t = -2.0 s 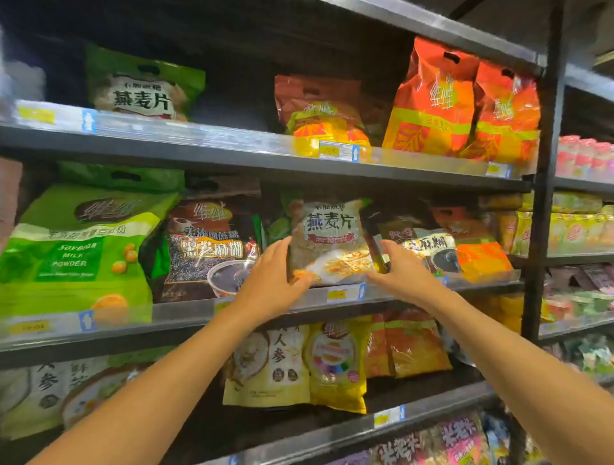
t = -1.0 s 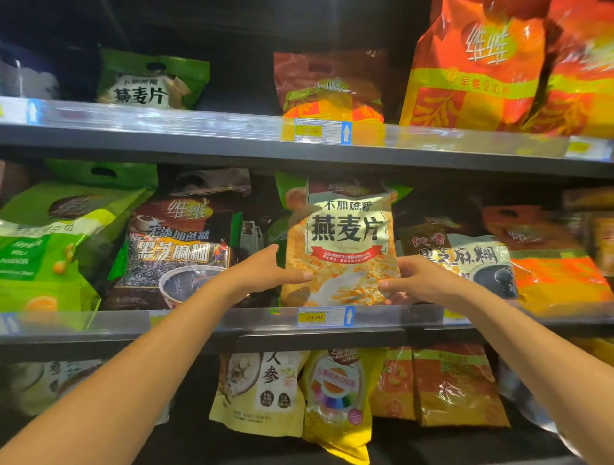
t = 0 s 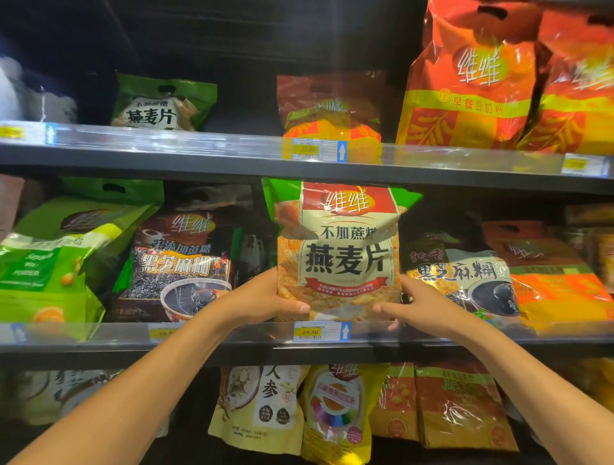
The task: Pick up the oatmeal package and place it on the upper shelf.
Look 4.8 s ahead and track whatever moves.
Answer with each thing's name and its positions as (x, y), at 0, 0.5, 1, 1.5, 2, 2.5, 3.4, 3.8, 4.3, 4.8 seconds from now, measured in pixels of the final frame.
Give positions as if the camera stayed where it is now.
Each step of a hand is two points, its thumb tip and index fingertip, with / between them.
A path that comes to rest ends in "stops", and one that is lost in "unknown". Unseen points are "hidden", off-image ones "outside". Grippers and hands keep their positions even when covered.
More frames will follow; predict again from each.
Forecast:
oatmeal bag with green top: (339, 252) (344, 256) (345, 218) (251, 158) (26, 81) (20, 61) (105, 96) (107, 104) (102, 106) (102, 106)
left hand: (312, 308)/(321, 276) (318, 302)/(320, 286) (295, 292)/(296, 272) (200, 181)/(200, 164) outside/(31, 64) outside/(11, 47) (99, 85)/(97, 107) (98, 96)/(88, 112) (63, 74)/(39, 27) outside
right hand: (371, 306)/(371, 285) (371, 308)/(370, 287) (368, 294)/(374, 272) (287, 199)/(303, 169) (90, 73)/(102, 76) (62, 37)/(90, 59) (136, 106)/(148, 102) (135, 112)/(157, 111) (122, 82)/(148, 64) (53, 129)/(66, 107)

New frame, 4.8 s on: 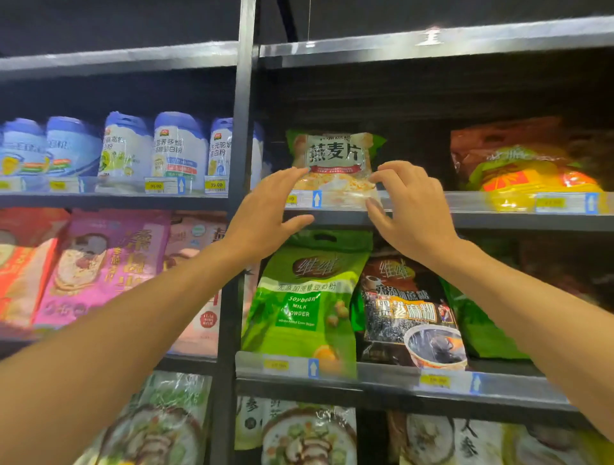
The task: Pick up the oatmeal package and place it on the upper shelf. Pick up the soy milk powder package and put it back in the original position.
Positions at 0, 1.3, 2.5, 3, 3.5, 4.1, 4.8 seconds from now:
green soy milk powder bag: (305, 302) (306, 297) (367, 369) (453, 459) outside outside (561, 308)
left hand: (311, 218)/(305, 169) (275, 313)/(268, 285) (324, 363)/(329, 362) outside/(397, 452) outside outside (567, 318)/(558, 320)
right hand: (369, 200)/(373, 182) (326, 303)/(333, 318) (434, 371)/(426, 391) outside outside outside outside

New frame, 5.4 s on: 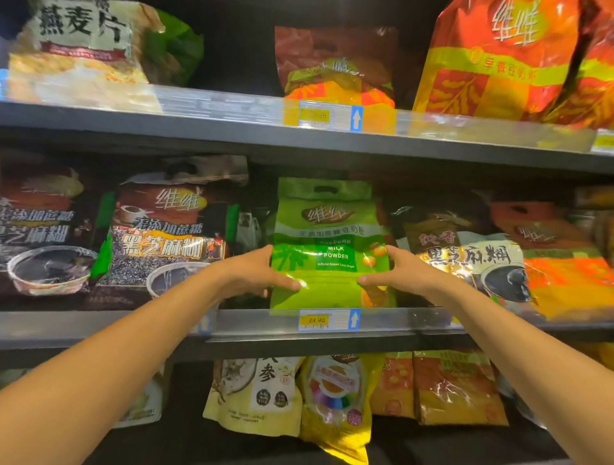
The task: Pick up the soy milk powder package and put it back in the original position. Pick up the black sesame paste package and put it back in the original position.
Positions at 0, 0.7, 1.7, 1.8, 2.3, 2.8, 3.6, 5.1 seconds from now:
green soy milk powder bag: (329, 246) (320, 236) stops
black and red sesame paste bag with green sides: (171, 238) (171, 238) (171, 238) (171, 238) (171, 238) (171, 238) (160, 238) outside
left hand: (302, 283)/(298, 261) (296, 278)/(273, 254) (282, 288)/(269, 239) (273, 305)/(255, 247) (167, 353)/(134, 275) (113, 280)/(68, 234) (130, 234)/(135, 232) outside
right hand: (357, 282)/(365, 262) (341, 281)/(367, 275) (363, 285)/(378, 249) (364, 292)/(379, 255) (282, 322)/(304, 272) (187, 290)/(243, 240) (192, 254)/(237, 228) outside

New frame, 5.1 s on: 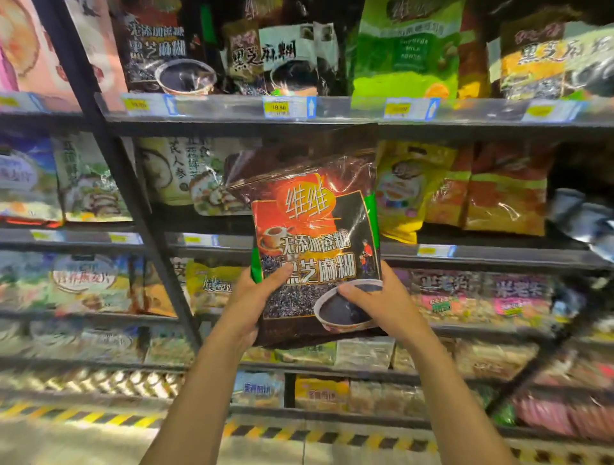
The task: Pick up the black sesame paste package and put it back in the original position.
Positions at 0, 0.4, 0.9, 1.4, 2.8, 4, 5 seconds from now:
black and red sesame paste bag with green sides: (312, 249) (314, 273) (266, 252) (200, 188) (202, 46) (188, 53) (198, 61)
left hand: (297, 269)/(289, 261) (292, 303)/(286, 295) (242, 289)/(235, 280) (152, 221)/(149, 212) (146, 43)/(140, 34) (146, 74)/(156, 71) (156, 83)/(156, 65)
right hand: (337, 289)/(352, 268) (342, 317)/(352, 304) (291, 293)/(302, 278) (208, 231)/(220, 218) (170, 20)/(217, 54) (193, 91)/(197, 67) (210, 74)/(228, 47)

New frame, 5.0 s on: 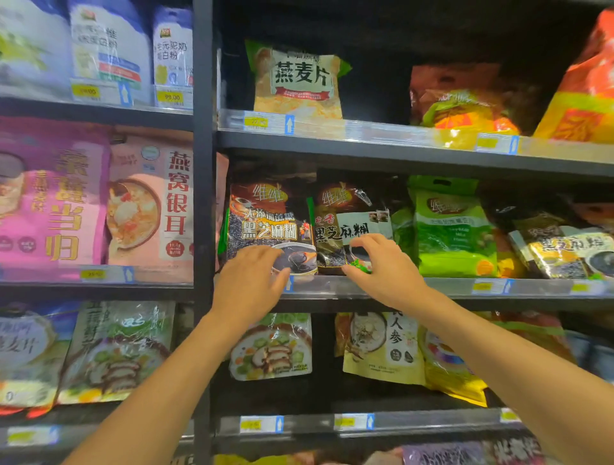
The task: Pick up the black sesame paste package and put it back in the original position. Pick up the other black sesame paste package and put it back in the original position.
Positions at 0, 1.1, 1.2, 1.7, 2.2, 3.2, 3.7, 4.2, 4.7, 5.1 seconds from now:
black, gold and cream sesame paste bag: (566, 247) (566, 247) (566, 247) (566, 247) (572, 250) outside outside outside outside outside
left hand: (289, 270)/(282, 252) outside/(599, 279) outside outside/(579, 237) (574, 262)/(521, 237) outside outside outside outside outside
right hand: (346, 266)/(353, 242) outside outside outside outside outside outside outside outside outside

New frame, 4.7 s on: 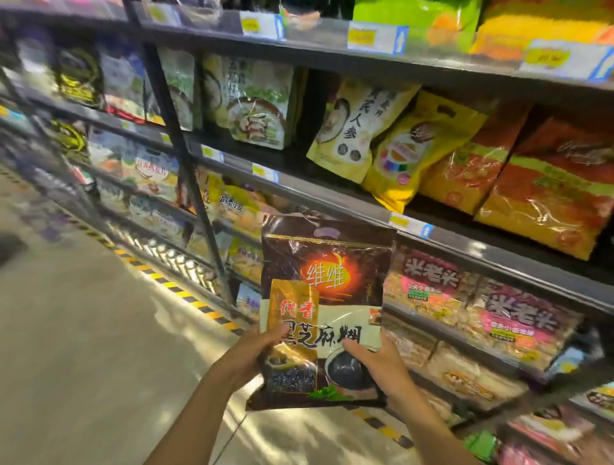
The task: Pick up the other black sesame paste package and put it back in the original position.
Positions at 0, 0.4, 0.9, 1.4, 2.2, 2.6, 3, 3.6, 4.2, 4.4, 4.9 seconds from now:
black, gold and cream sesame paste bag: (321, 314) (197, 325) (105, 314) (114, 214) (168, 68) outside outside outside outside outside outside
left hand: (294, 324)/(292, 318) (167, 326)/(166, 319) (64, 354)/(74, 345) (72, 234)/(83, 235) (140, 86)/(144, 87) outside/(172, 5) outside outside (237, 20)/outside (247, 22)/outside outside
right hand: (339, 344)/(347, 335) (212, 346)/(226, 337) (122, 339)/(137, 327) (133, 235)/(145, 231) (179, 98)/(184, 93) (201, 15)/(216, 30) outside outside (278, 18)/outside (285, 19)/outside (285, 9)/outside

